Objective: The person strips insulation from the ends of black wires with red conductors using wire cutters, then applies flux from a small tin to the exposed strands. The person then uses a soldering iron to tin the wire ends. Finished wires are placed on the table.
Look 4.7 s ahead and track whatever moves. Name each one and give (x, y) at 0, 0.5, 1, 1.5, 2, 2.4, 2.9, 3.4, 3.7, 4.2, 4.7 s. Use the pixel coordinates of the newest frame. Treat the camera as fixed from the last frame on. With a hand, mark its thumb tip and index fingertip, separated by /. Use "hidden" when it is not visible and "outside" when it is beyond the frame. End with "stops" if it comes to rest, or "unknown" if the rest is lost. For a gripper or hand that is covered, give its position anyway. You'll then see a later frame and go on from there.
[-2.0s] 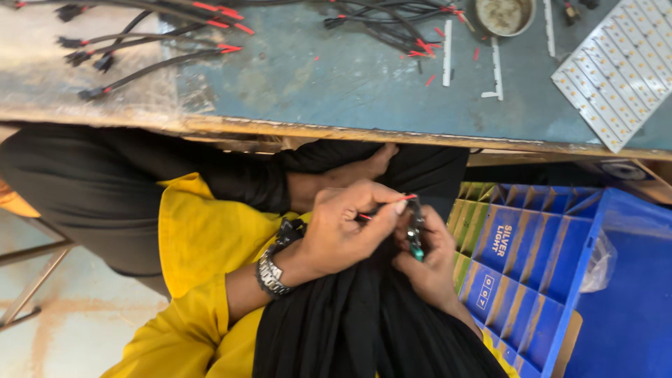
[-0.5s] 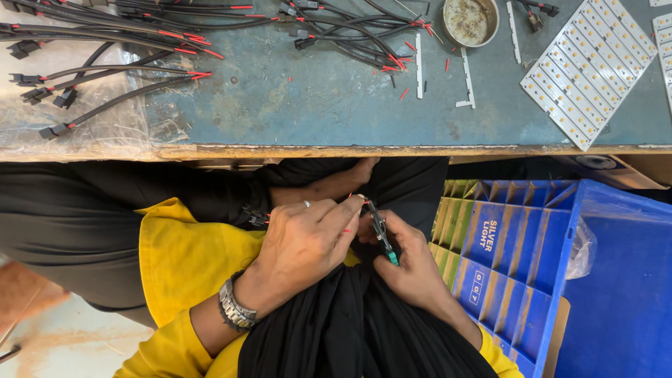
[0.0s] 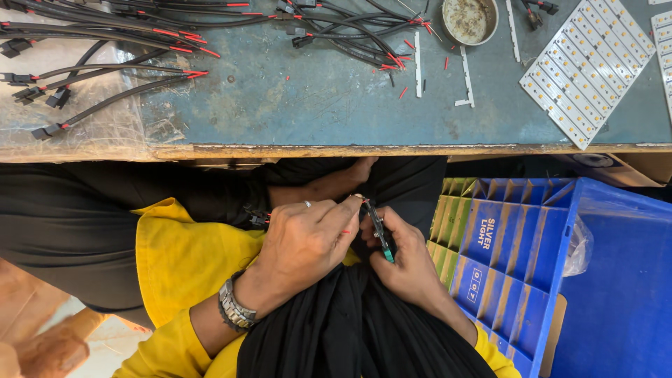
green-handled wire cutters: (379, 231) (379, 232) (431, 242) (403, 222) (422, 219) (427, 230) (422, 252) (428, 271) (380, 208) (376, 202) (371, 198)
small bunch of black wires with red tips: (320, 213) (320, 215) (342, 220) (331, 215) (338, 216) (340, 215) (348, 206) (344, 214) (334, 166) (338, 166) (333, 171)
left hand: (355, 217)/(358, 196) (356, 219)/(359, 199) (372, 218)/(369, 212) (360, 210)/(367, 208) (334, 199)/(343, 200) (354, 213)/(363, 212) (370, 210)/(372, 208) (359, 228)/(360, 225) (356, 173)/(349, 167) (359, 172)/(359, 163) (356, 171)/(353, 164)
right hand: (378, 252)/(366, 227) (376, 252)/(370, 231) (465, 231)/(466, 204) (407, 236)/(390, 201) (426, 235)/(402, 199) (425, 253)/(402, 210) (404, 266)/(392, 231) (405, 287)/(393, 252) (364, 234)/(356, 189) (360, 230)/(351, 170) (364, 218)/(358, 188)

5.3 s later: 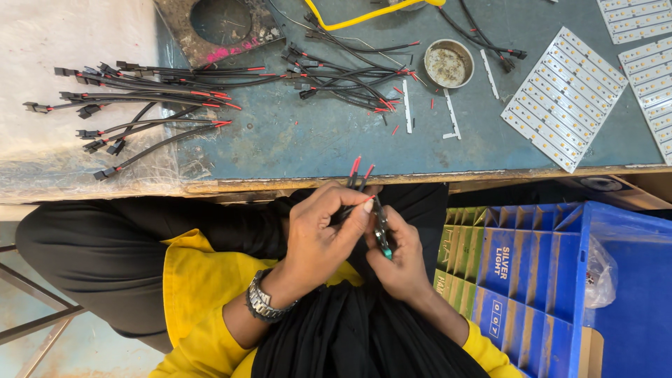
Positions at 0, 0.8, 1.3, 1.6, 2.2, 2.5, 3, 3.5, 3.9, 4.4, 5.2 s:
green-handled wire cutters: (381, 229) (399, 239) (385, 238) (387, 241) (389, 241) (389, 242) (393, 242) (402, 248) (570, 220) (504, 196) (497, 145)
small bunch of black wires with red tips: (343, 206) (335, 202) (339, 205) (339, 209) (343, 213) (343, 213) (345, 213) (353, 212) (330, 189) (326, 181) (350, 106)
left hand: (365, 206)/(363, 200) (352, 201)/(355, 196) (360, 215)/(365, 197) (365, 227)/(367, 191) (361, 233)/(364, 214) (359, 229)/(366, 205) (363, 231)/(367, 214) (377, 234)/(383, 218) (353, 189)/(356, 185) (350, 176)/(348, 173) (355, 151)/(378, 124)
right hand: (376, 253)/(376, 239) (398, 279)/(374, 230) (384, 274)/(359, 231) (387, 276)/(363, 232) (389, 269)/(368, 228) (392, 268)/(370, 230) (392, 266)/(382, 245) (392, 275)/(389, 251) (545, 239)/(565, 216) (477, 237)/(483, 187) (464, 193)/(474, 132)

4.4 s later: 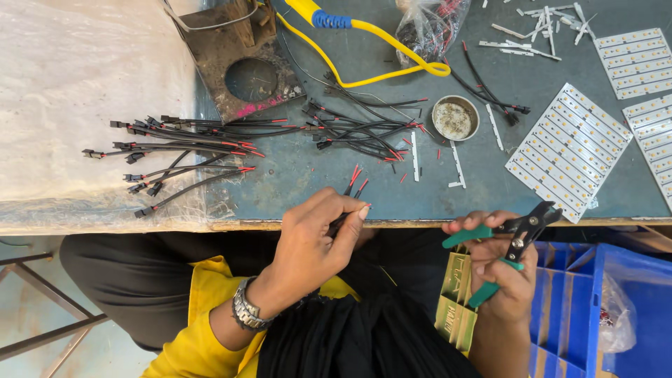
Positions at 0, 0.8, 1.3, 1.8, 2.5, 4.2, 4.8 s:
green-handled wire cutters: (511, 237) (501, 193) (471, 208) (466, 242) (411, 228) hidden (102, 45)
small bunch of black wires with red tips: (338, 217) (363, 147) hidden hidden hidden hidden hidden
large bundle of black connector wires: (181, 151) (181, 151) (209, 158) (170, 182) (148, 189) (68, 132) (68, 132)
left hand: (361, 213)/(359, 210) (367, 188)/(389, 165) (268, 194)/(259, 140) (201, 227)/(208, 216) (139, 199)/(165, 172) unknown
right hand: (485, 275)/(491, 226) (470, 234)/(480, 178) (454, 217)/(469, 181) (473, 248)/(490, 224) (407, 228)/(408, 199) unknown

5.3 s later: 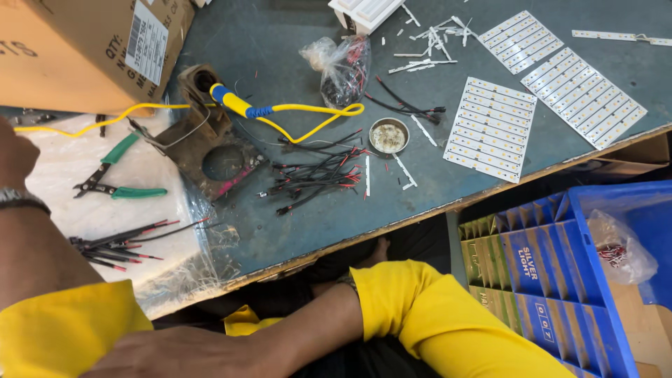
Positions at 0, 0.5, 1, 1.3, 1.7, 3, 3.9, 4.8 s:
small bunch of black wires with red tips: hidden hidden (321, 182) (316, 186) (309, 176) (329, 228) (336, 232) (335, 237)
left hand: (78, 78)/(54, 60) (148, 163)/(117, 139) (329, 207)/(321, 171) (311, 200)/(313, 185) (301, 184)/(302, 172) (331, 231)/(343, 230) (342, 236)/(356, 238) (346, 237)/(361, 249)
right hand: outside outside/(314, 376) (412, 301)/(392, 293) (409, 289)/(388, 279) (396, 269)/(379, 257) (364, 202)/(354, 195) (348, 218)/(345, 201) (347, 224)/(343, 199)

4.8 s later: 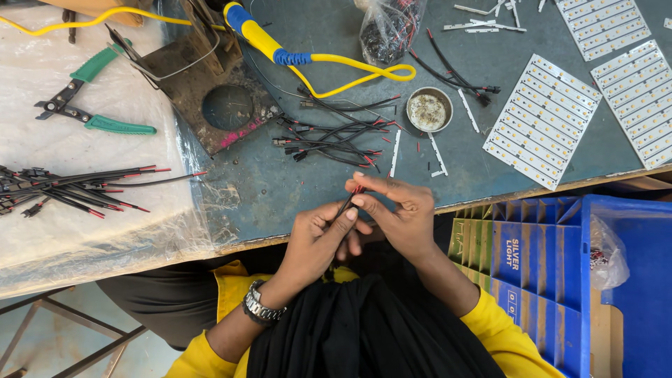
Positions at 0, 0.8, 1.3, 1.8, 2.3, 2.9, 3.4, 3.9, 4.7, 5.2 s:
small bunch of black wires with red tips: (342, 210) (348, 229) (346, 231) (344, 228) (339, 213) (339, 210) (340, 210) (345, 203) (342, 206) (337, 212)
left hand: (354, 211)/(366, 225) (361, 229)/(369, 225) (358, 231)/(361, 239) (354, 227)/(358, 238) (340, 212)/(349, 218) (345, 215)/(357, 204) (344, 210)/(353, 200) (347, 209)/(358, 197) (349, 207)/(360, 206) (348, 214)/(353, 205)
right hand: (358, 199)/(360, 172) (380, 219)/(379, 158) (385, 226)/(384, 167) (397, 217)/(395, 200) (358, 213)/(345, 196) (354, 198)/(339, 194) (359, 195)/(346, 194) (359, 195)/(368, 159) (360, 192)/(373, 152) (361, 196)/(361, 197)

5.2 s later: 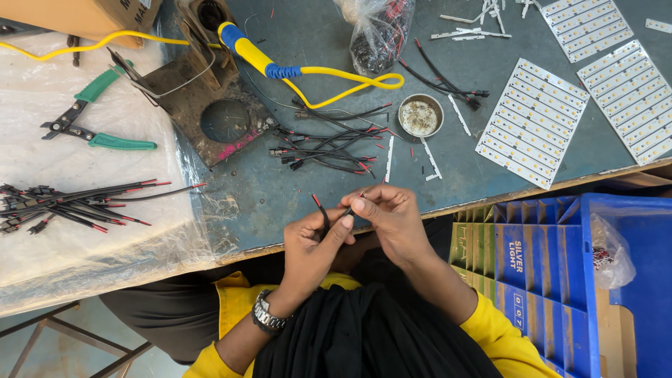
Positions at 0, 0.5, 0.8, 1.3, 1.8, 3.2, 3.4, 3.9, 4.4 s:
small bunch of black wires with red tips: (336, 219) (331, 231) (337, 243) (311, 236) (312, 228) (315, 234) (313, 232) (304, 231) (305, 234)
small round flux tin: (420, 116) (420, 116) (420, 116) (420, 116) (411, 168) (373, 210) (378, 203) stops
left hand: (347, 221)/(351, 212) (347, 225)/(347, 218) (350, 234)/(348, 228) (327, 228)/(326, 232) (329, 223)/(327, 233) (333, 224)/(325, 238) (331, 226)/(324, 239) (321, 226)/(315, 238) (327, 226)/(318, 237)
right hand: (359, 202)/(359, 204) (364, 208)/(362, 208) (387, 205)/(388, 207) (411, 155)/(451, 88) (401, 197)/(457, 145) (368, 220)/(416, 219) (373, 217)/(422, 210) (375, 214)/(432, 203) (373, 216)/(430, 204)

